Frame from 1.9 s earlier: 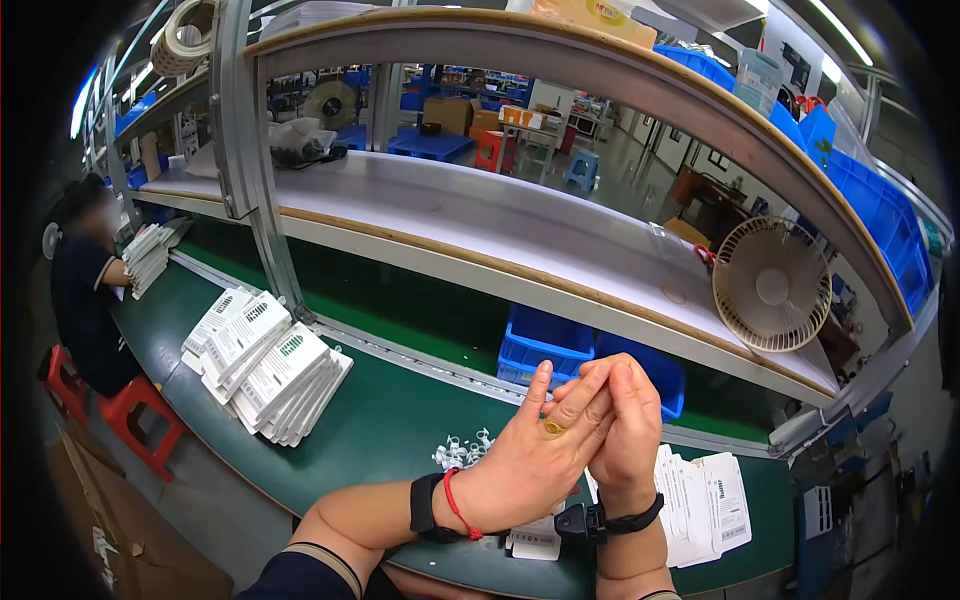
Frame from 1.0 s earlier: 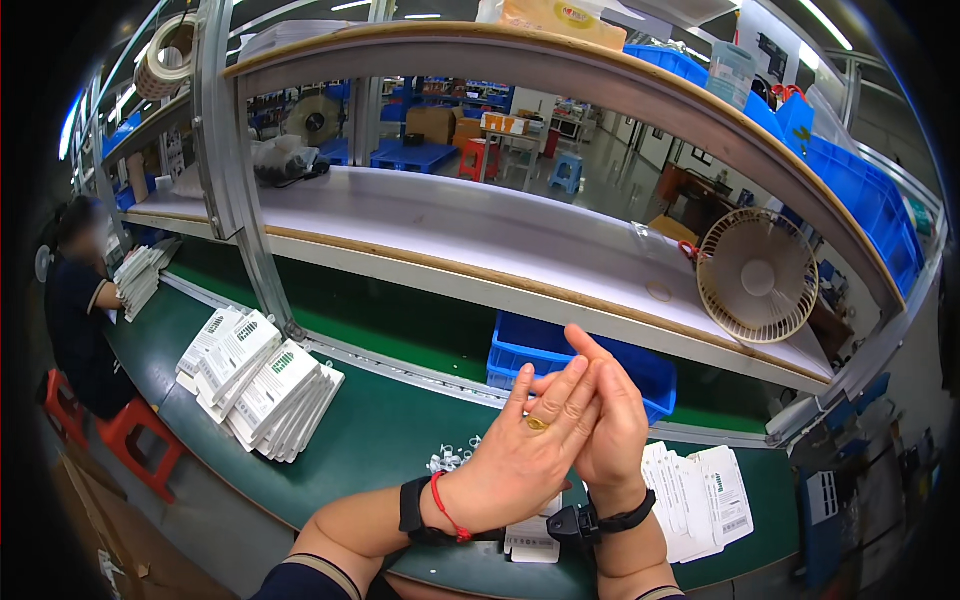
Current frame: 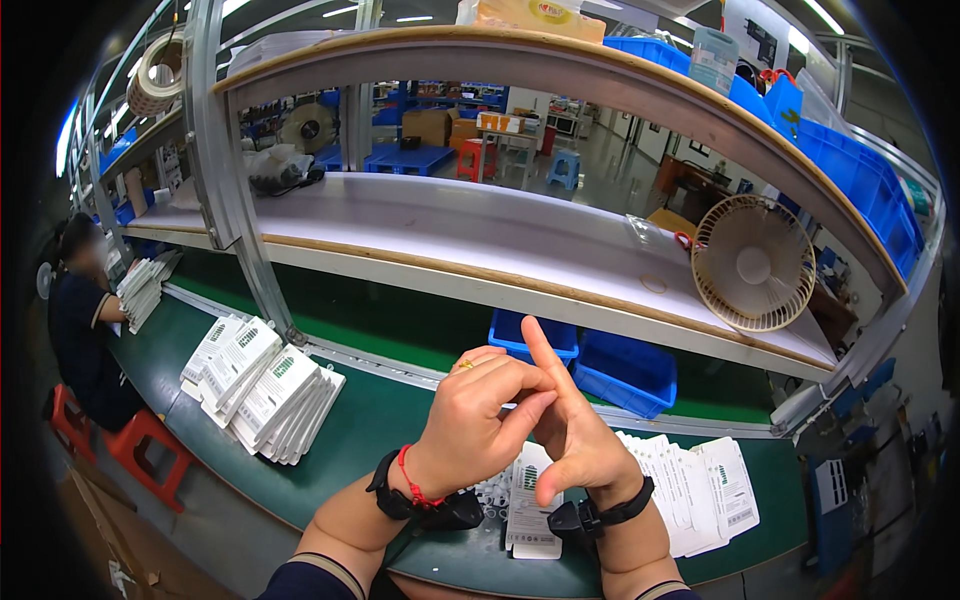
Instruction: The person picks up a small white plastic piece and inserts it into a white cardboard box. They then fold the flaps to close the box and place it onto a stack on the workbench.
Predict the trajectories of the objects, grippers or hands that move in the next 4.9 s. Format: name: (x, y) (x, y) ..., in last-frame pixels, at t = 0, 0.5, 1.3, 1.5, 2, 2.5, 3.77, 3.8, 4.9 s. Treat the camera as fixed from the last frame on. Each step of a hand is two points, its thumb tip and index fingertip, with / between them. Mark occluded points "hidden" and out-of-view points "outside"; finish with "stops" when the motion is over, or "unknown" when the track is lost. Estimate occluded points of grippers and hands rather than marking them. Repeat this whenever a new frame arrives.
gold ring: (466, 364) (465, 362) hidden hidden hidden hidden (534, 397) (534, 397) (527, 384)
left hand: (546, 396)/(544, 393) (543, 399)/(542, 395) (544, 394)/(539, 385) (460, 307)/(476, 337) (595, 375)/(595, 308) (588, 519)/(645, 441) (385, 324)/(525, 281) (386, 322)/(526, 280) (384, 333)/(545, 290)
right hand: (547, 514)/(524, 326) (531, 513)/(522, 330) (514, 504)/(525, 331) (498, 441)/(522, 328) (545, 407)/(581, 322) (552, 546)/(522, 493) (546, 415)/(578, 319) (545, 416)/(576, 318) (549, 394)/(583, 317)

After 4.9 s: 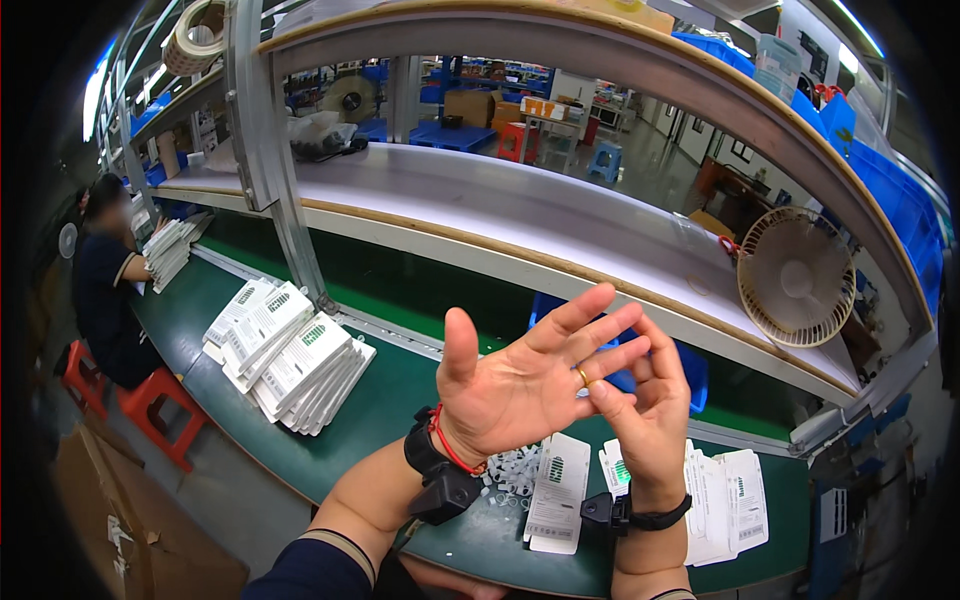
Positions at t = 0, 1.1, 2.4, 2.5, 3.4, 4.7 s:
right hand: (595, 387)/(634, 312) (540, 437)/(556, 407) (534, 449)/(521, 426) (535, 447)/(522, 424) (602, 382)/(647, 316) (606, 389)/(618, 342)

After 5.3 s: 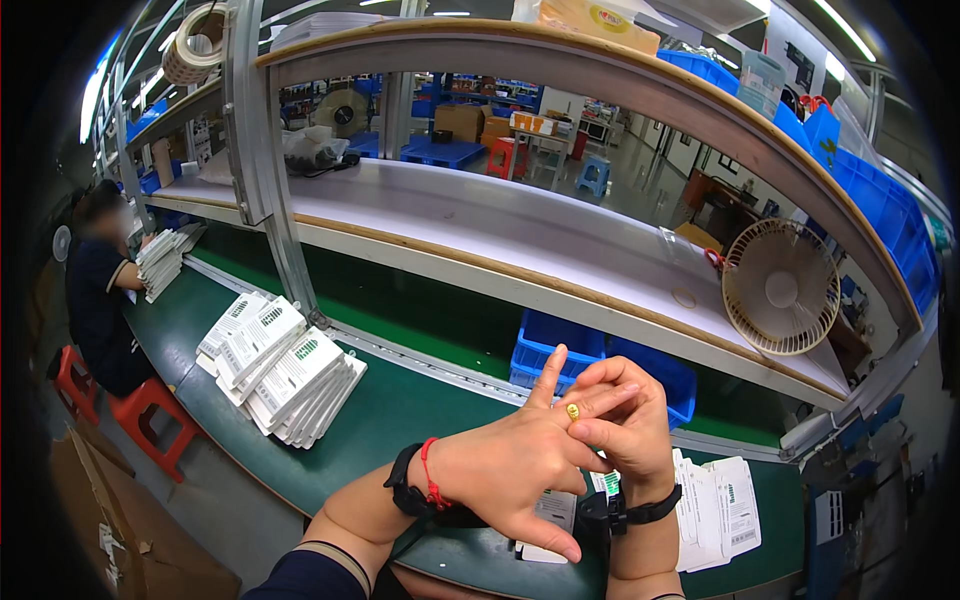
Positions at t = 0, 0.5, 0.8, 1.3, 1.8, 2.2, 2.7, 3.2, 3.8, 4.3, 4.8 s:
gold ring: (573, 411) (574, 402) (574, 390) (580, 385) (585, 384) (591, 384) (624, 369) (588, 388) (594, 381) (588, 372) (588, 372)
left hand: (574, 561)/(573, 498) (545, 570)/(574, 508) (529, 565)/(588, 511) (524, 563)/(588, 516) (542, 570)/(598, 511) (542, 558)/(600, 511) (577, 393)/(582, 372) (574, 378)/(578, 385) (578, 386)/(592, 378) (579, 380)/(583, 381) (579, 373)/(585, 370)
right hand: (570, 434)/(583, 381) (571, 420)/(590, 366) (575, 404)/(598, 360) (580, 398)/(600, 368) (592, 390)/(602, 364) (596, 397)/(608, 366) (613, 389)/(659, 358) (575, 402)/(618, 378) (608, 385)/(613, 366) (603, 380)/(593, 360) (592, 390)/(587, 355)

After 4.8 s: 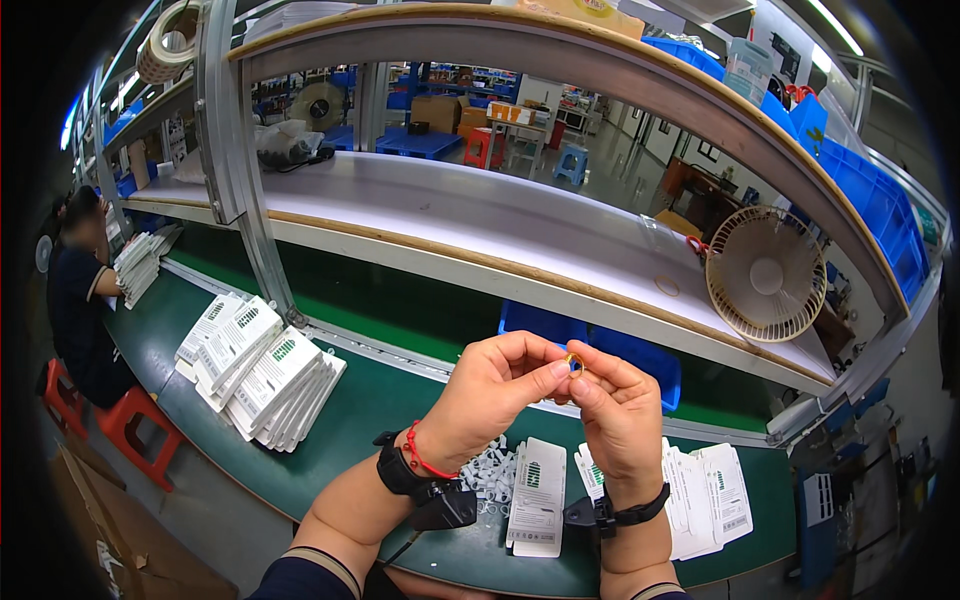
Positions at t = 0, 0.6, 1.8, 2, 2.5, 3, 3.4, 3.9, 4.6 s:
gold ring: (573, 364) (576, 365) (570, 372) (568, 373) (570, 362) (571, 353) (553, 362) (560, 387) (554, 396)
left hand: (564, 366)/(569, 362) (563, 365)/(557, 361) (558, 376)/(561, 374) (554, 372)/(559, 375) (556, 369)/(556, 376) (513, 314)/(546, 290) (541, 357)/(558, 291) (525, 381)/(568, 295) (498, 432)/(593, 320)
right hand: (578, 382)/(571, 346) (591, 372)/(565, 358) (571, 377)/(577, 364) (570, 378)/(575, 372) (563, 377)/(573, 372) (569, 366)/(575, 364) (556, 373)/(565, 340) (557, 402)/(556, 370) (549, 414)/(549, 391)

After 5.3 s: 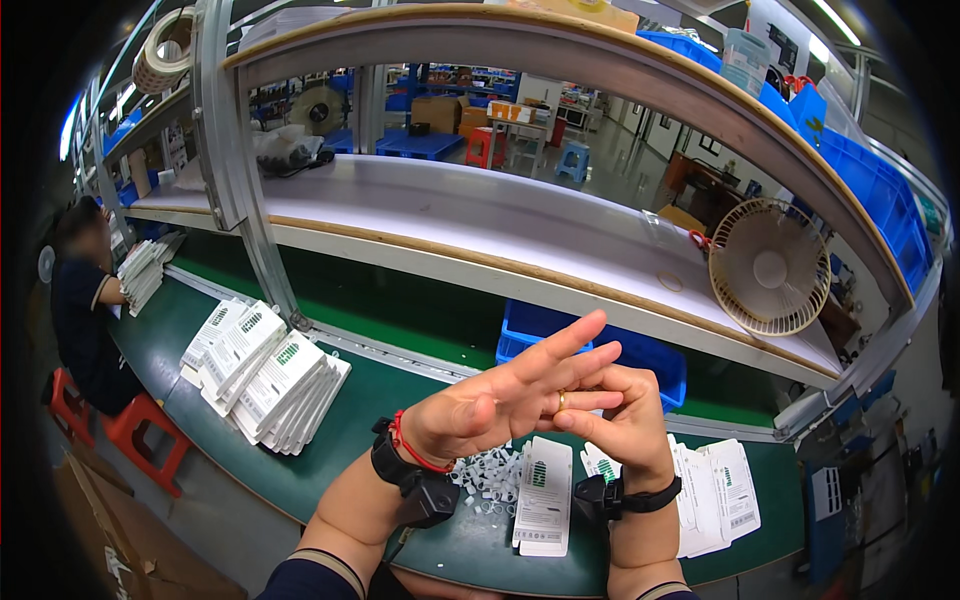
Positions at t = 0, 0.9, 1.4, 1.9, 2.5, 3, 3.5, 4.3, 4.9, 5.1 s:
gold ring: (561, 400) (549, 415) (551, 410) (553, 406) (543, 408) hidden hidden hidden hidden hidden
left hand: (463, 406)/(596, 318) (471, 438)/(608, 337) (530, 519)/(622, 438) (578, 530)/(614, 486) (564, 531)/(604, 494) (521, 468)/(525, 458) (502, 471)/(507, 459) (509, 467)/(506, 462) (511, 473)/(516, 466) (515, 474)/(520, 466)
right hand: (557, 416)/(558, 398) (556, 427)/(553, 414) (549, 422)/(542, 381) (543, 445)/(546, 375) (539, 443)/(545, 401) (531, 469)/(540, 423) (523, 477)/(541, 439) (531, 463)/(545, 439) (526, 475)/(528, 468) (525, 474)/(528, 470)

